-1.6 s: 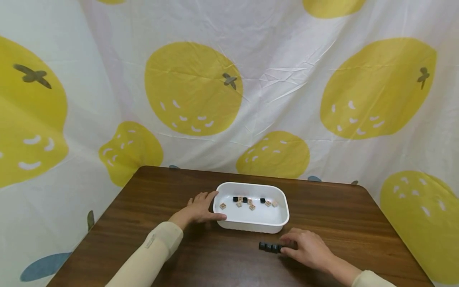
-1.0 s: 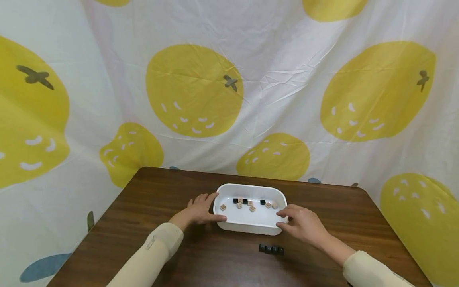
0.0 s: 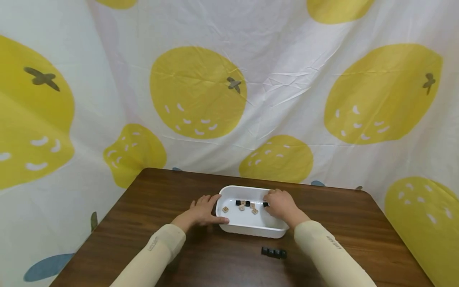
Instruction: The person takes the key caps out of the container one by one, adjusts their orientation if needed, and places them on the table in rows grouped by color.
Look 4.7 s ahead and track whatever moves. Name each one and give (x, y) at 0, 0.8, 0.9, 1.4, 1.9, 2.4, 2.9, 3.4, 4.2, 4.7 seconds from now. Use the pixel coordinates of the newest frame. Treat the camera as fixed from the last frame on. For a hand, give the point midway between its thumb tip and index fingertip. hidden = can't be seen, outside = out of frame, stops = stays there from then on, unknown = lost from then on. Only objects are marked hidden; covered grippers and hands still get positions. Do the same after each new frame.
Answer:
black key cap: (265, 204) (263, 206) (263, 207) (262, 205) (264, 198) (269, 198) (276, 201) (288, 219) (291, 254) (290, 255)
right hand: (266, 202) (264, 203) (264, 204) (263, 202) (263, 197) (268, 196) (276, 199) (288, 216) (290, 250) (289, 249)

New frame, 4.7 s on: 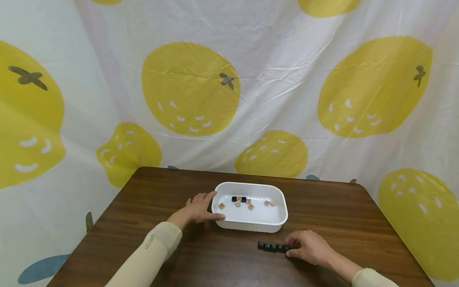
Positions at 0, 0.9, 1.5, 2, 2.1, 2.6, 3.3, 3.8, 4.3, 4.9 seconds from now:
black key cap: (244, 199) (244, 199) (244, 199) (244, 199) (244, 199) (244, 198) (245, 195) (247, 193) (248, 193) (254, 193)
right hand: (285, 243) (271, 207) (251, 192) (245, 194) (245, 195) (245, 197) (244, 192) (248, 191) (248, 192) (255, 192)

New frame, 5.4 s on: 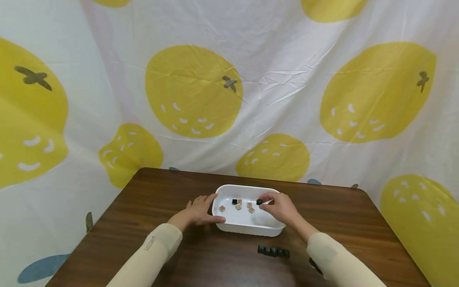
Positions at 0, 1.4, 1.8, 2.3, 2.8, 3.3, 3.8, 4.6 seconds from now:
black key cap: (259, 202) (299, 248) (295, 254) stops
right hand: (260, 200) (297, 243) (293, 250) (291, 250) (290, 225) (260, 199) (242, 197) (235, 201)

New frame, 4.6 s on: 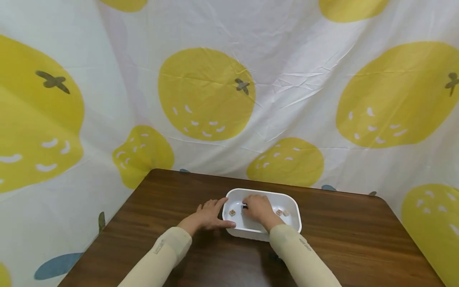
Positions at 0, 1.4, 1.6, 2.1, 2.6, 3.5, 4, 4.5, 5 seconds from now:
black key cap: (245, 206) (255, 199) (257, 199) (264, 198) (273, 203) (312, 231) (318, 263) (313, 265) (311, 265)
right hand: (246, 205) (253, 197) (255, 197) (263, 196) (272, 201) (309, 227) (314, 257) (310, 261) (308, 260)

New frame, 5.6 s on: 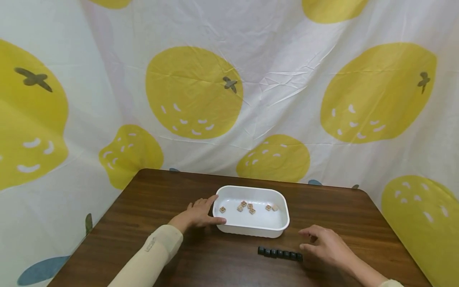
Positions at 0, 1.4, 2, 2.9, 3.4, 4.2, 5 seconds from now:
beige key cap: (275, 208) hidden hidden (272, 203) (271, 207) (264, 255) (261, 265)
right hand: (297, 234) (273, 201) (273, 202) (270, 201) (270, 204) (263, 251) (260, 257)

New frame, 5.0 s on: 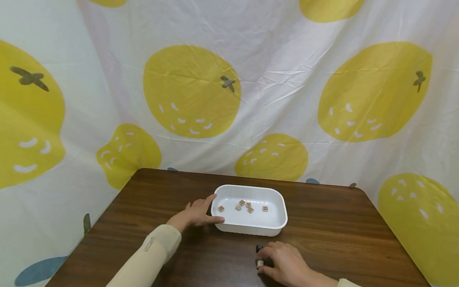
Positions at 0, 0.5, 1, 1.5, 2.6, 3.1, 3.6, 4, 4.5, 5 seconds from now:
beige key cap: (265, 208) (265, 208) (265, 208) (265, 208) (265, 206) (265, 203) (266, 199) stops
right hand: (259, 256) (262, 231) (270, 198) (265, 203) (266, 205) (263, 200) (263, 195) stops

